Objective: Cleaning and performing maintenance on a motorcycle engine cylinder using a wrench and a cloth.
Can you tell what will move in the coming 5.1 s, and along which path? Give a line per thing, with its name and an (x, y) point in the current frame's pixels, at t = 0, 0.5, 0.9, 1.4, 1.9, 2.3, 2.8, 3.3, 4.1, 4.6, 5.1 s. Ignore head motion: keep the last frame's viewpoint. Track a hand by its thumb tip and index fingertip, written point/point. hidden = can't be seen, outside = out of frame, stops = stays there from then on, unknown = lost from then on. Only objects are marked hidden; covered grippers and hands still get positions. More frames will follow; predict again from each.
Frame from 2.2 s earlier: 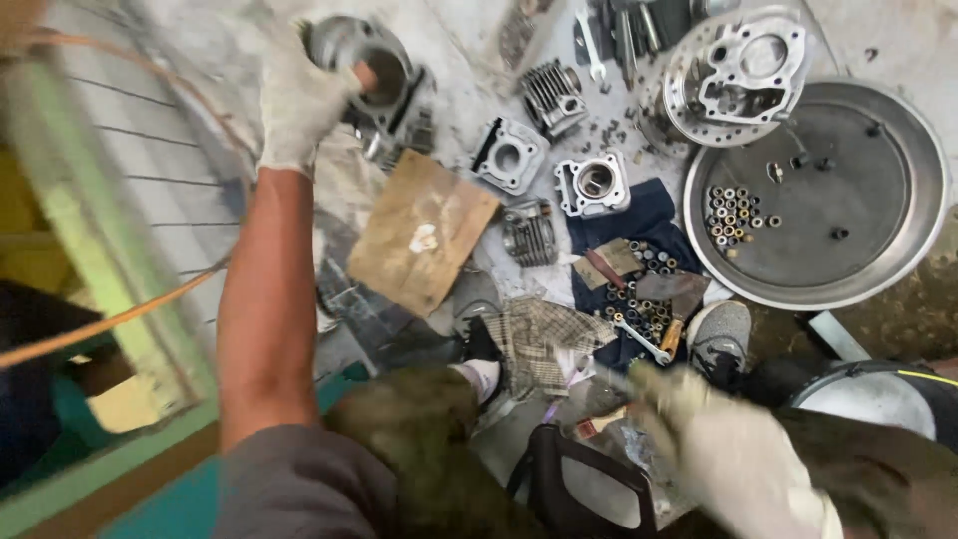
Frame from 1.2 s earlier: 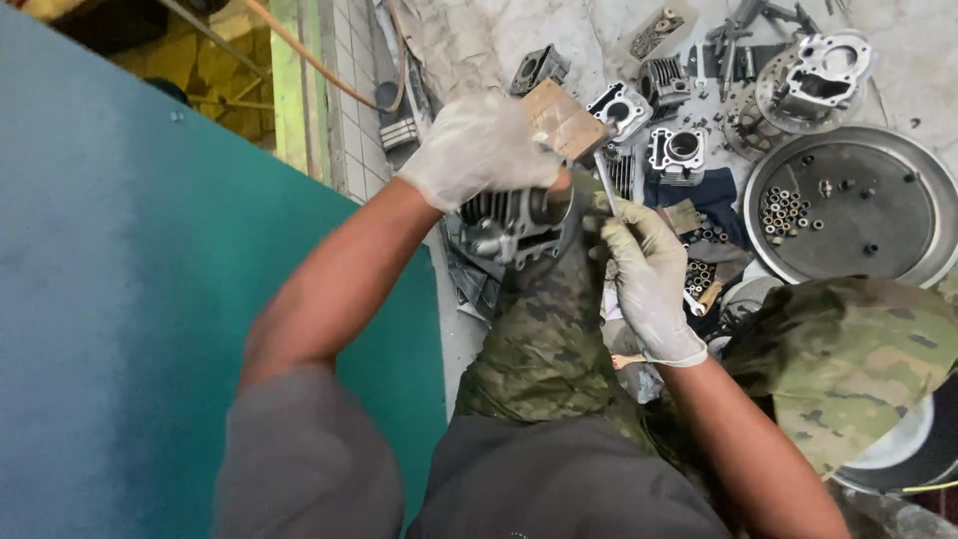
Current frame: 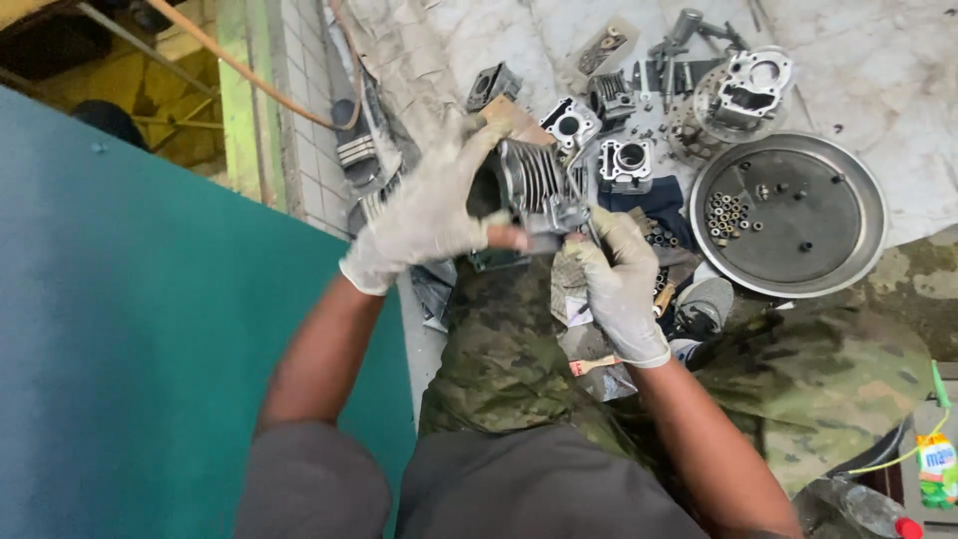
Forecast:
finned engine cylinder with tensioner: (527, 195) (496, 206) (493, 216) (500, 229) (492, 228) (492, 230) (487, 228) (438, 221) (428, 221) (432, 207) (436, 206)
long silver offset wrench: (587, 222) (546, 209) (544, 219) (542, 206) (599, 238) (589, 242) (589, 205) (637, 207) (623, 271) (606, 237) hidden
checkered cloth: (569, 284) (569, 284) (569, 284) (569, 284) (569, 284) (569, 284) (569, 284) (569, 284) (569, 284) (551, 264) (553, 227)
left hand: (538, 250)/(524, 133) (526, 291)/(436, 165) (469, 208)/(455, 166) (513, 196)/(513, 168) (483, 185)/(500, 170) (483, 187)/(499, 166) (482, 187)/(487, 167) (416, 185)/(431, 169) (393, 197)/(400, 184) (393, 180)/(400, 180) (405, 179)/(415, 166)
right hand: (569, 241)/(581, 211) (535, 239)/(546, 203) (538, 247)/(547, 210) (565, 242)/(559, 218) (648, 265)/(636, 232) (692, 272)/(626, 221) (626, 239)/(616, 205) (630, 233)/(630, 230) (618, 288)/(621, 285) (549, 264)/(567, 241) (567, 223)/(561, 222)

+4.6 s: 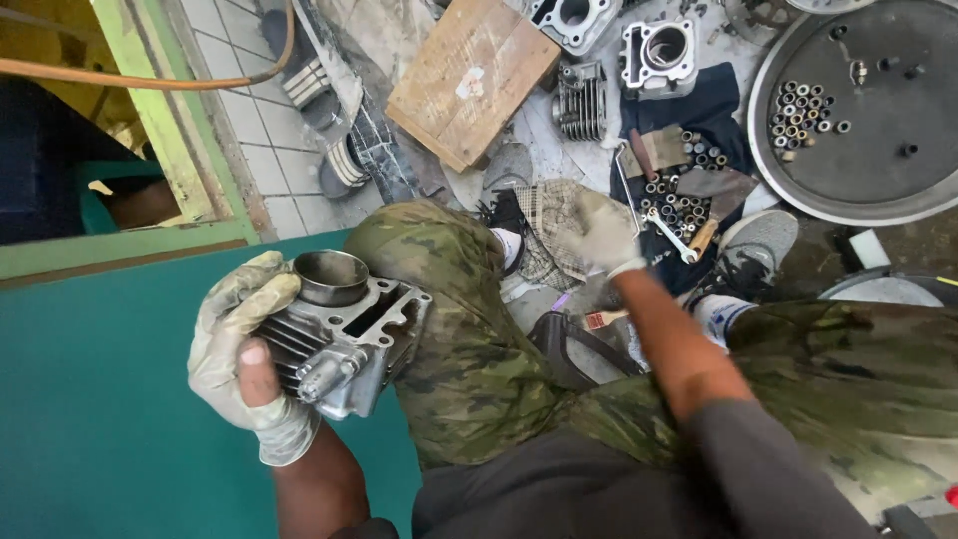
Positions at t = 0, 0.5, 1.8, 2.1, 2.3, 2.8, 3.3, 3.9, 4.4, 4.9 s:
finned engine cylinder with tensioner: (341, 332) (332, 370) (351, 358) (372, 348) (370, 363) (380, 331) (364, 324) (382, 326) (386, 308) (393, 328)
checkered cloth: (557, 228) (541, 212) (447, 374) (395, 475) outside (346, 519) (443, 429) (429, 396) (440, 535) (448, 333)
left hand: (256, 348)/(294, 285) (265, 363)/(293, 296) (408, 418)/(262, 283) (430, 376)/(324, 297) (420, 378)/(319, 310) (357, 331)/(324, 292) (454, 360)/(353, 306) (434, 349)/(330, 300) (345, 318)/(336, 270) (420, 374)/(339, 308)
right hand: (554, 233)/(576, 193) (569, 195)/(562, 191) (500, 354)/(506, 351) (447, 437)/(513, 333) (420, 471)/(362, 456) (439, 411)/(423, 438) (444, 459)/(434, 388) (461, 346)/(464, 345) (561, 355)/(543, 360) (493, 359)/(458, 344)

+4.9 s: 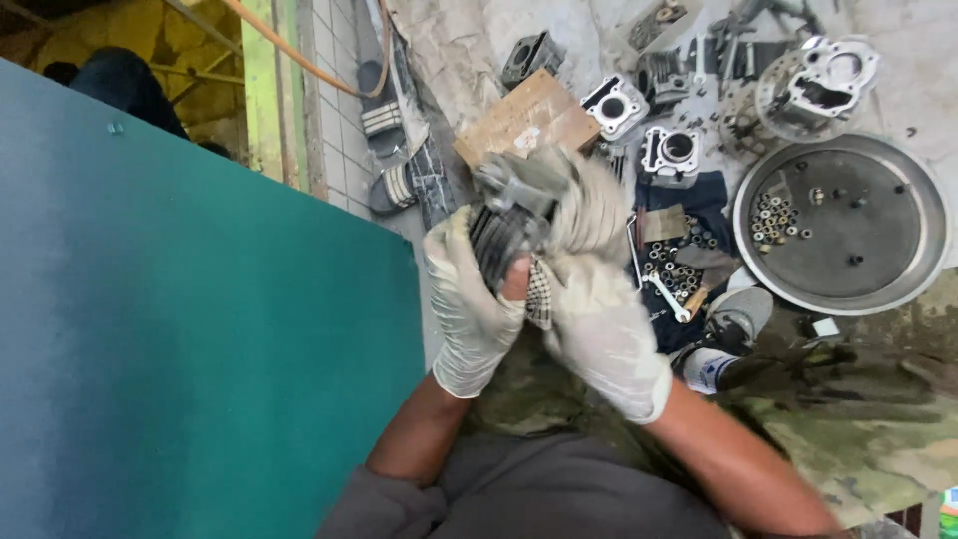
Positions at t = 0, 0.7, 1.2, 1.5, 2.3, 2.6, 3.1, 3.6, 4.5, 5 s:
finned engine cylinder with tensioner: (512, 225) (516, 224) (514, 239) (505, 224) (488, 240) (484, 239) (498, 233) (505, 244) (477, 238) (495, 256)
checkered cloth: (576, 210) (588, 225) (668, 200) (573, 246) (647, 183) (637, 198) (619, 223) (581, 243) (576, 227) (547, 265)
left hand: (529, 259)/(467, 208) (541, 266)/(475, 201) (516, 293)/(484, 203) (539, 267)/(488, 175) (491, 298)/(471, 198) (477, 301)/(455, 194) (523, 284)/(477, 187) (532, 301)/(513, 201) (516, 282)/(472, 198) (520, 300)/(491, 212)
right hand: (556, 299)/(536, 274) (588, 206)/(587, 199) (671, 179)/(667, 166) (576, 251)/(566, 228) (652, 195)/(640, 179) (653, 194)/(644, 177) (609, 245)/(625, 188) (552, 224)/(550, 204) (533, 282)/(521, 241) (534, 246)/(539, 214)

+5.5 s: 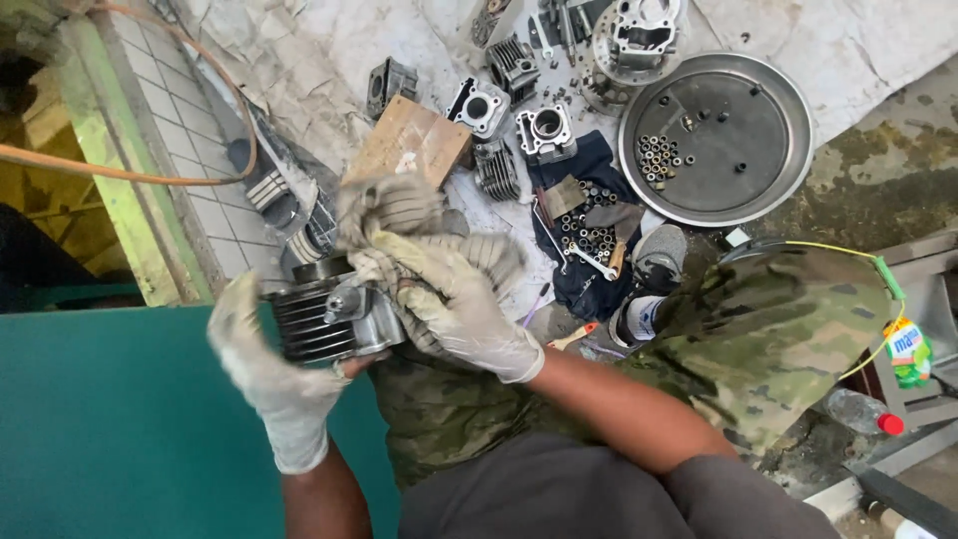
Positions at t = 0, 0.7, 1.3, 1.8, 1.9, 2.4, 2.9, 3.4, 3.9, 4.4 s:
finned engine cylinder with tensioner: (332, 311) (329, 311) (326, 328) (254, 386) (262, 393) (275, 388) (284, 384) (344, 308) (304, 226) (350, 158)
checkered cloth: (419, 247) (428, 289) (390, 253) (405, 243) (407, 228) (430, 284) (488, 262) (494, 301) (503, 278) (516, 269)
left hand: (378, 344)/(257, 281) (314, 323)/(275, 290) (277, 351)/(291, 306) (273, 342)/(288, 300) (277, 346)/(290, 307) (276, 346)/(291, 309) (260, 342)/(275, 304) (260, 331)/(278, 293) (240, 281)/(265, 244) (286, 159)/(317, 128)
right hand: (392, 287)/(386, 242) (405, 274)/(380, 255) (376, 267)/(357, 237) (371, 335)/(347, 294) (352, 290)/(339, 256) (394, 361)/(371, 364) (458, 240)/(455, 233) (484, 288)/(471, 274) (484, 281)/(497, 275) (505, 275)/(505, 273)

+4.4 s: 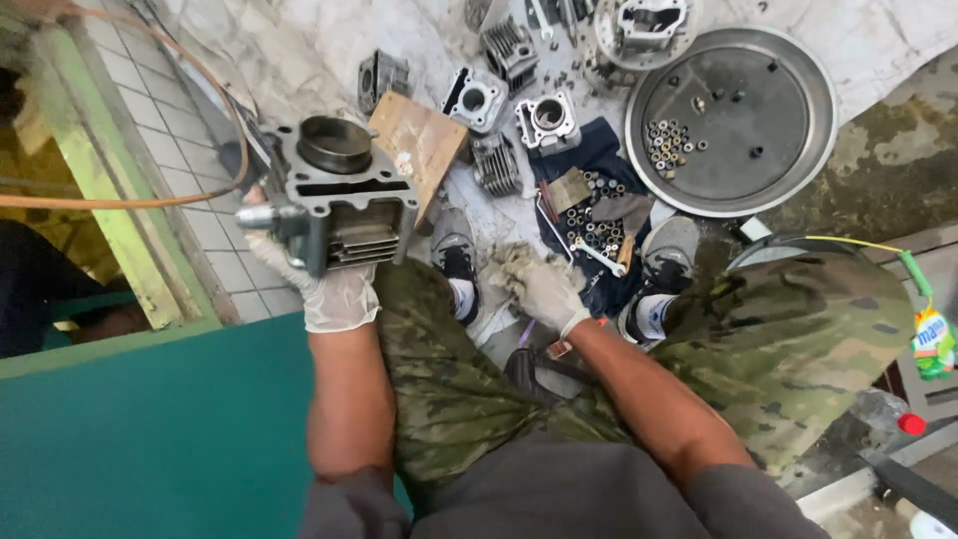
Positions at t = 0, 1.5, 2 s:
finned engine cylinder with tensioner: (337, 195) (370, 210) (376, 202)
checkered cloth: (521, 275) (541, 284) (541, 284)
left hand: (268, 205)/(299, 164) (293, 213)/(310, 188) (315, 209)/(316, 181)
right hand: (510, 285)/(510, 281) (558, 237)/(565, 238) (572, 226)/(577, 227)

